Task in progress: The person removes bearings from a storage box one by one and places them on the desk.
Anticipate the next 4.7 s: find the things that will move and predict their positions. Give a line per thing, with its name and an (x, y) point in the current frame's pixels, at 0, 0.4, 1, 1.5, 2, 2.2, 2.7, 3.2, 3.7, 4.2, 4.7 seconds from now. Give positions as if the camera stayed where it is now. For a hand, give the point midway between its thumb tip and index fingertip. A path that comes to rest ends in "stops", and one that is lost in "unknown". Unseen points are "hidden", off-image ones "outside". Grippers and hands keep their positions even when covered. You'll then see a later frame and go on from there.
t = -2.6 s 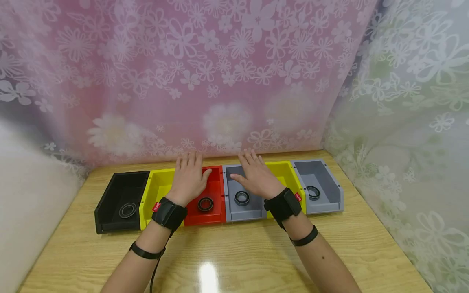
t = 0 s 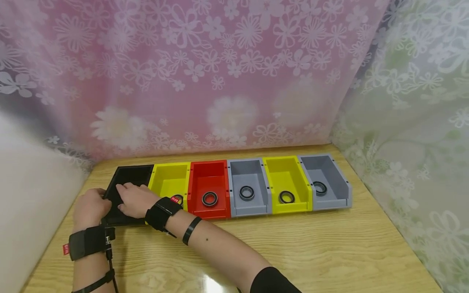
black and silver ring bearing: hidden hidden hidden hidden (119, 202) (116, 196) (118, 227) (130, 248) (129, 254) stops
right hand: (121, 196) (128, 204) (131, 207) (130, 207) (125, 203) (120, 198) (121, 228) (132, 249) (133, 255) stops

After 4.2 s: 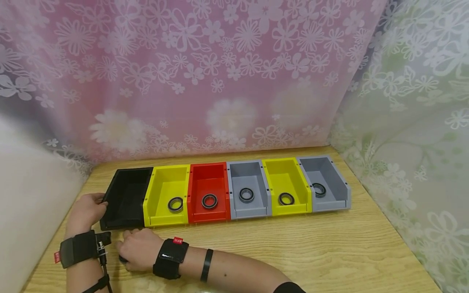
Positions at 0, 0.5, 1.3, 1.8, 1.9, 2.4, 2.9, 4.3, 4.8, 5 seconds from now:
left hand: (109, 198) (109, 199) (111, 198) (114, 192) (116, 191) (136, 188) (152, 196) (152, 202) stops
right hand: (129, 257) (129, 258) (128, 228) (147, 194) (152, 190) (165, 181) (170, 185) (170, 208) stops

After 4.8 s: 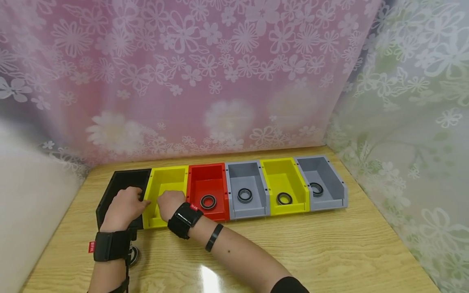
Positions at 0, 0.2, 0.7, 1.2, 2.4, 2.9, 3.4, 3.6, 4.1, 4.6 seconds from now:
right hand: (170, 209) (169, 209) (165, 207) (161, 210) (167, 257) (166, 257) (166, 257) (165, 256) (163, 246) (177, 204)

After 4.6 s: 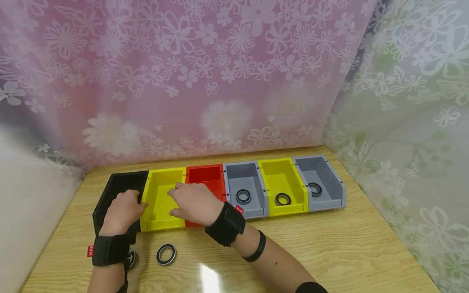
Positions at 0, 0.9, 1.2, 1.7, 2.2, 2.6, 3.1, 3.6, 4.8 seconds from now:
left hand: (147, 200) (168, 192) (188, 207) stops
right hand: (175, 207) (207, 185) (208, 186) (203, 190) (204, 203) (205, 205) stops

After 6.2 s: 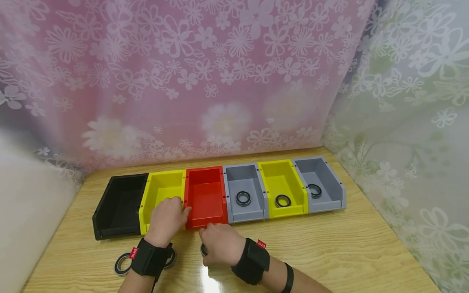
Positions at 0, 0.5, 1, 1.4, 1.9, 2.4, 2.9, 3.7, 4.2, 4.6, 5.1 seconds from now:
right hand: (210, 251) (213, 252) (210, 250) (210, 248) (205, 245) (204, 229) (212, 212) (225, 196) (228, 193) (231, 191) (235, 188)

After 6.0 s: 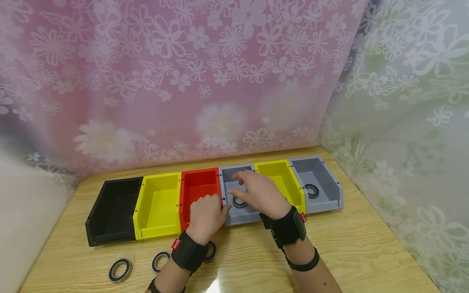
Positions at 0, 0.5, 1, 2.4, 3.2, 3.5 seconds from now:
right hand: (234, 187) (232, 187) (235, 192) (238, 204) stops

